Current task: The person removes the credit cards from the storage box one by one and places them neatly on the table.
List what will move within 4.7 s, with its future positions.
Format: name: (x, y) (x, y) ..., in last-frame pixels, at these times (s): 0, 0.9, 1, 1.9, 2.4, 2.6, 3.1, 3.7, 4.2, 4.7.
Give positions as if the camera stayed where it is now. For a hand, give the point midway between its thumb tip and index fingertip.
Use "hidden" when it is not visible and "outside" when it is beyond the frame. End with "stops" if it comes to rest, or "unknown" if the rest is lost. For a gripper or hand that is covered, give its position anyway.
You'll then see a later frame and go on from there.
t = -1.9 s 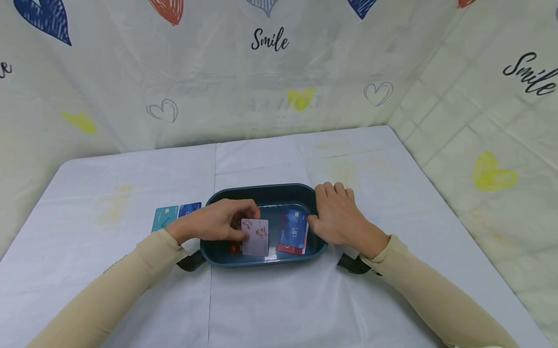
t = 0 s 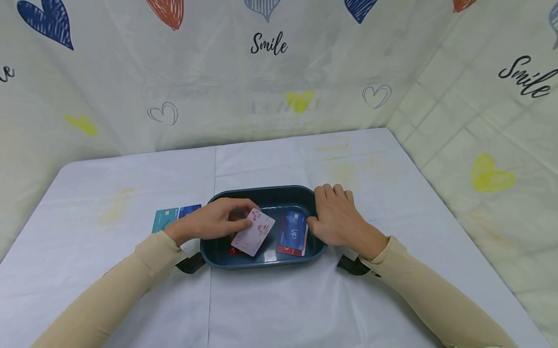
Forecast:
pink floral card: (253, 232) (252, 236) (253, 236) (255, 227) (246, 225) (243, 225) (235, 225) (224, 220) (209, 216) (189, 211)
left hand: (262, 220) (260, 224) (259, 225) (257, 219) (249, 216) (245, 215) (236, 213) (224, 212) (207, 208) (185, 203)

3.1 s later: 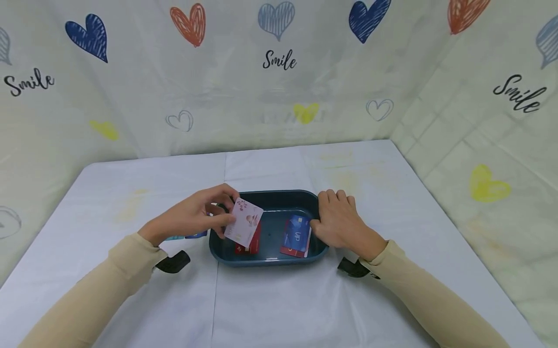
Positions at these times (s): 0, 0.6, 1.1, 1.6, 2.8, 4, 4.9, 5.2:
pink floral card: (243, 222) (234, 217) (220, 213) (202, 208) (172, 205) (142, 204) (145, 217) (147, 220)
left hand: (245, 212) (234, 210) (218, 206) (199, 200) (169, 198) (136, 200) (144, 210) (146, 213)

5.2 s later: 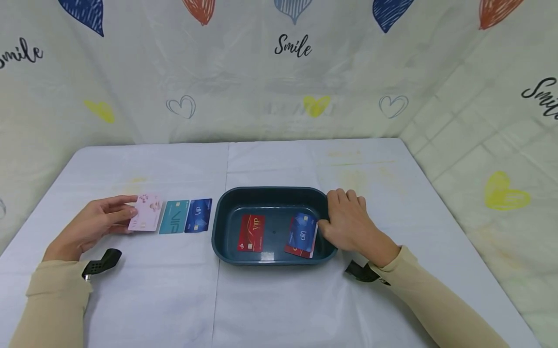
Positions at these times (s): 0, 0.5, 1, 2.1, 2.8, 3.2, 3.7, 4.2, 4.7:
left hand: (145, 205) (146, 209) (147, 210) (142, 208) (145, 205) (149, 204) (165, 200) (185, 198) (202, 196)

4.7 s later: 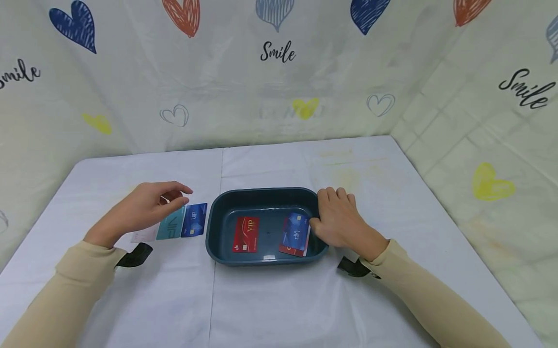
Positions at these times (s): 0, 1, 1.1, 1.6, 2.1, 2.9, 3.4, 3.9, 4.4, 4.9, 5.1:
left hand: (195, 200) (232, 193) (237, 192) (254, 190) (275, 196) (297, 211) (303, 215) (308, 217) (307, 221) stops

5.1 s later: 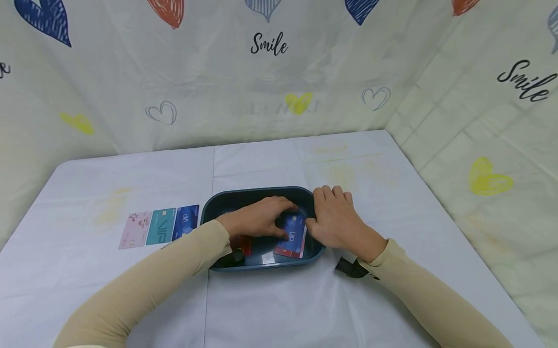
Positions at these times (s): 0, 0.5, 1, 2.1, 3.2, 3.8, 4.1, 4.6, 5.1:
blue VIP card: (292, 233) (291, 235) (291, 235) (291, 238) (293, 237) (283, 230) (279, 224) (275, 219) (267, 218)
left hand: (302, 224) (302, 227) (303, 228) (304, 227) (303, 226) (291, 217) (287, 214) (284, 210) (275, 206)

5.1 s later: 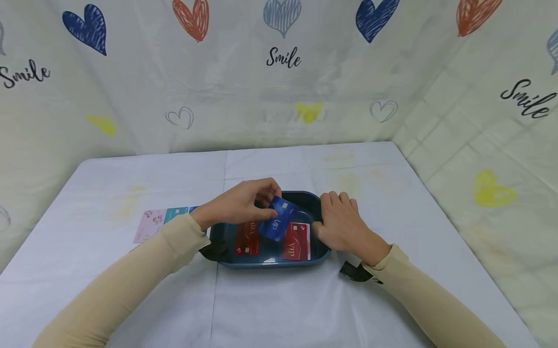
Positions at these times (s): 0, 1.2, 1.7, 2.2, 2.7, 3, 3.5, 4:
blue VIP card: (277, 218) (249, 211) (240, 208) (223, 202) (201, 195) (189, 194) (171, 197) (151, 204)
left hand: (285, 207) (256, 200) (243, 197) (225, 188) (201, 182) (188, 183) (169, 186) (150, 195)

